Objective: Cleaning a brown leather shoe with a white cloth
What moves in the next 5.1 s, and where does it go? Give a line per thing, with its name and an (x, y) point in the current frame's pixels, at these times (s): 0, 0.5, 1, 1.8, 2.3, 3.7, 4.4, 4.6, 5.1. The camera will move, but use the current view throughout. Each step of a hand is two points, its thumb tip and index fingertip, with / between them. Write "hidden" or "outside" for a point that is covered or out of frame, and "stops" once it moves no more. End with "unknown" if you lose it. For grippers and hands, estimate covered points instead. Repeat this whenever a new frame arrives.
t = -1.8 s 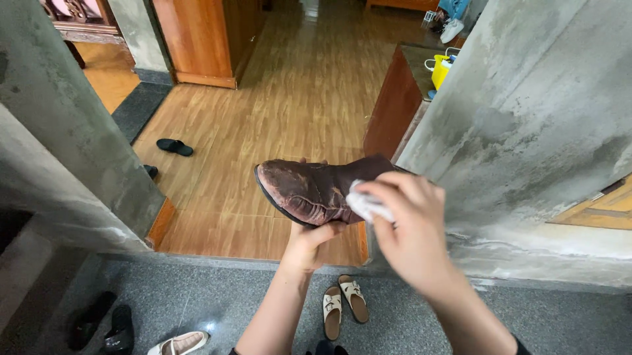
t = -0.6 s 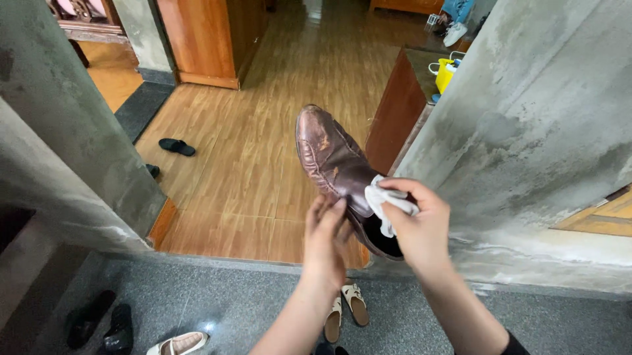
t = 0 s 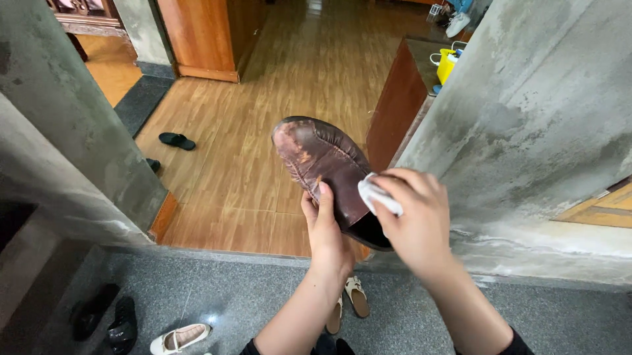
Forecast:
brown leather shoe: (338, 179) (336, 177) (334, 172) (344, 186) (344, 190) (324, 164) (309, 163) (313, 158) (295, 157)
white cloth: (377, 195) (363, 207) (350, 199) (347, 179) (387, 165) (369, 214) (363, 208) (358, 197) (337, 213)
left hand: (319, 187)/(319, 180) (319, 189)/(320, 180) (321, 190)/(327, 183) (334, 192)/(333, 181) (321, 188)/(325, 182) (333, 182)/(318, 171) (318, 178)/(306, 170) (329, 179)/(311, 169) (310, 170)/(293, 162)
right hand: (378, 204)/(376, 182) (370, 210)/(366, 190) (353, 209)/(343, 188) (348, 187)/(340, 172) (386, 172)/(381, 151) (371, 215)/(367, 191) (360, 206)/(362, 187) (355, 194)/(356, 176) (344, 209)/(335, 197)

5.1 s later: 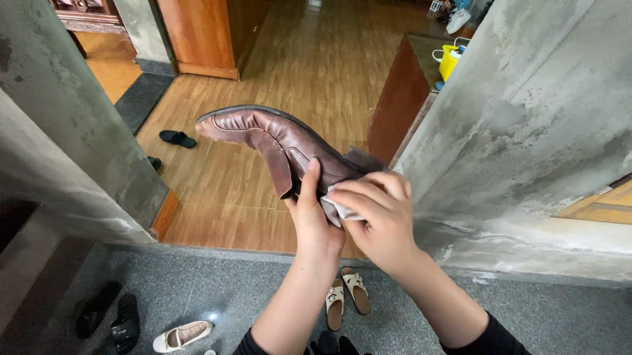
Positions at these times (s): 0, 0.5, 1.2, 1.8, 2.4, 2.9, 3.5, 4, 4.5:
brown leather shoe: (296, 153) (306, 165) (309, 164) (299, 159) (308, 152) (305, 149) (308, 154) (300, 183) (255, 213)
white cloth: (339, 209) (387, 175) (410, 190) (391, 187) (378, 178) (386, 179) (385, 182) (377, 198) (318, 198)
left hand: (311, 166)/(294, 158) (298, 166)/(315, 155) (352, 190)/(329, 167) (358, 194)/(324, 168) (371, 203)/(326, 168) (368, 204)/(321, 166) (372, 216)/(330, 178) (367, 227)/(323, 198) (296, 218)/(283, 203)
right hand: (346, 205)/(336, 192) (390, 175)/(393, 162) (401, 196)/(405, 173) (386, 199)/(382, 176) (372, 180)/(376, 165) (381, 178)/(383, 164) (382, 182)/(380, 168) (371, 198)/(370, 186) (310, 199)/(307, 188)

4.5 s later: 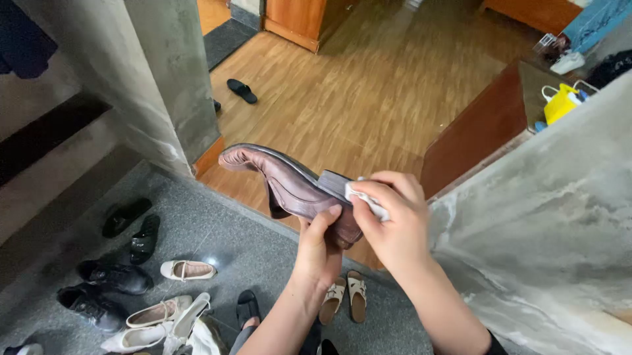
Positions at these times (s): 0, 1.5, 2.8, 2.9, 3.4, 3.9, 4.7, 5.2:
brown leather shoe: (294, 189) (232, 152) (233, 149) (240, 151) (232, 151) (195, 139) (193, 148) (181, 137)
white cloth: (365, 199) (266, 121) (249, 149) (261, 142) (253, 144) (225, 145) (213, 106) (211, 122)
left hand: (333, 209)/(323, 189) (225, 147)/(249, 134) (228, 149)/(258, 139) (238, 150)/(261, 140) (230, 147)/(256, 138) (170, 138)/(209, 117) (163, 150)/(199, 124) (167, 152)/(200, 123)
right hand: (357, 197)/(359, 185) (256, 125)/(257, 112) (246, 166)/(234, 155) (256, 152)/(248, 138) (248, 160)/(240, 146) (224, 151)/(218, 136) (207, 116)/(203, 101) (191, 153)/(191, 96)

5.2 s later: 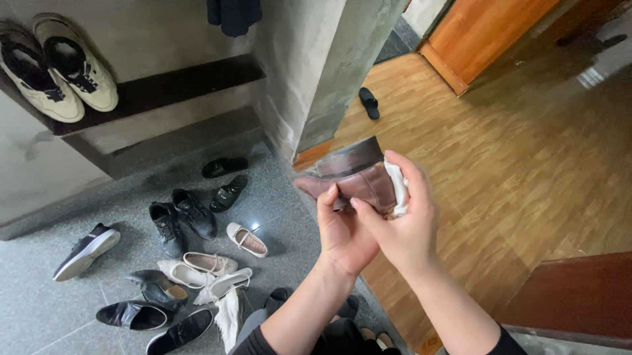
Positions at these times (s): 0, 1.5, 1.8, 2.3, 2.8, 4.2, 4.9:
brown leather shoe: (354, 180) (371, 190) (378, 196) (370, 179) (371, 177) (346, 162) (340, 157)
white cloth: (396, 187) (379, 202) (395, 210) (421, 190) (425, 208) (402, 186) (398, 187)
left hand: (333, 187)/(370, 167) (328, 175)/(376, 191) (343, 183)/(387, 212) (361, 198)/(380, 196) (359, 202)/(387, 197) (375, 218)/(370, 190) (363, 210)/(353, 185)
right hand: (357, 203)/(392, 153) (386, 231)/(374, 222) (406, 236)/(393, 228) (427, 219)/(403, 207) (418, 225)/(441, 198) (400, 201)/(402, 190) (399, 204)/(397, 193)

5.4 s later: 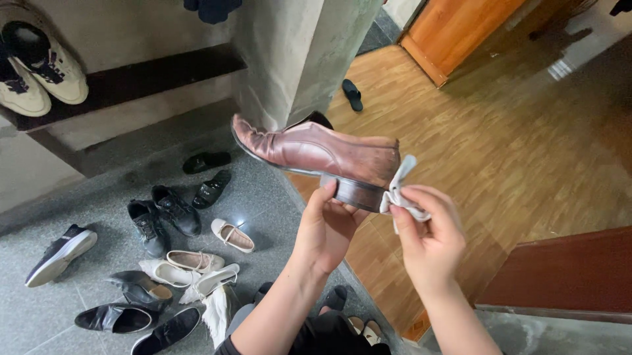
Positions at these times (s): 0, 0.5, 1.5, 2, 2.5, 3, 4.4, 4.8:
brown leather shoe: (321, 158) (331, 160) (302, 157) (296, 157) (304, 165) (315, 166) (349, 151) (367, 163)
white cloth: (400, 197) (394, 198) (383, 182) (371, 188) (359, 195) (367, 199) (384, 200) (373, 172)
left hand: (330, 183)/(344, 186) (321, 180)/(357, 168) (345, 190)/(321, 163) (329, 185)/(319, 176) (340, 192)/(327, 183) (345, 192)/(337, 190) (387, 223)/(353, 173) (392, 234)/(364, 187)
right hand: (394, 206)/(405, 192) (392, 201)/(398, 185) (386, 201)/(389, 190) (377, 207)/(375, 194) (369, 212)/(364, 200) (371, 216)/(367, 203) (388, 215)/(389, 196) (377, 185)/(378, 171)

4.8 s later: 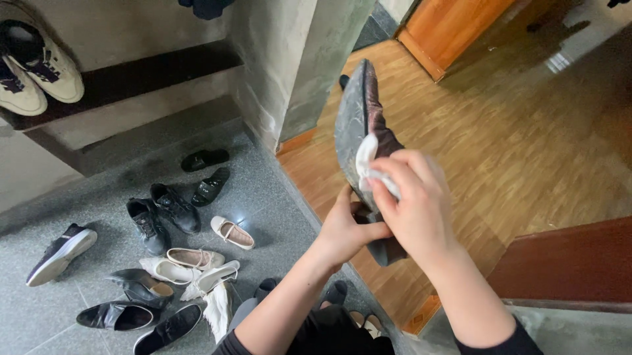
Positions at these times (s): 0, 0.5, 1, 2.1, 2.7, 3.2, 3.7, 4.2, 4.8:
brown leather shoe: (365, 158) (375, 174) (369, 158) (377, 168) (379, 167) (400, 184) (455, 218) (560, 270) outside
white cloth: (370, 166) (381, 139) (395, 183) (401, 145) (403, 162) (411, 169) (499, 203) (615, 286) outside
left hand: (390, 228)/(363, 181) (388, 239)/(366, 191) (383, 217)/(369, 171) (382, 232)/(364, 178) (392, 231)/(379, 181) (408, 242)/(385, 169) (459, 247)/(444, 195) (563, 313)/(530, 232) outside/(599, 284)
right hand: (374, 178)/(376, 165) (380, 156)/(385, 143) (402, 199)/(407, 182) (399, 161)/(406, 144) (410, 181)/(411, 164) (416, 193)/(419, 175) (487, 226)/(504, 206) (603, 302)/(624, 282) outside

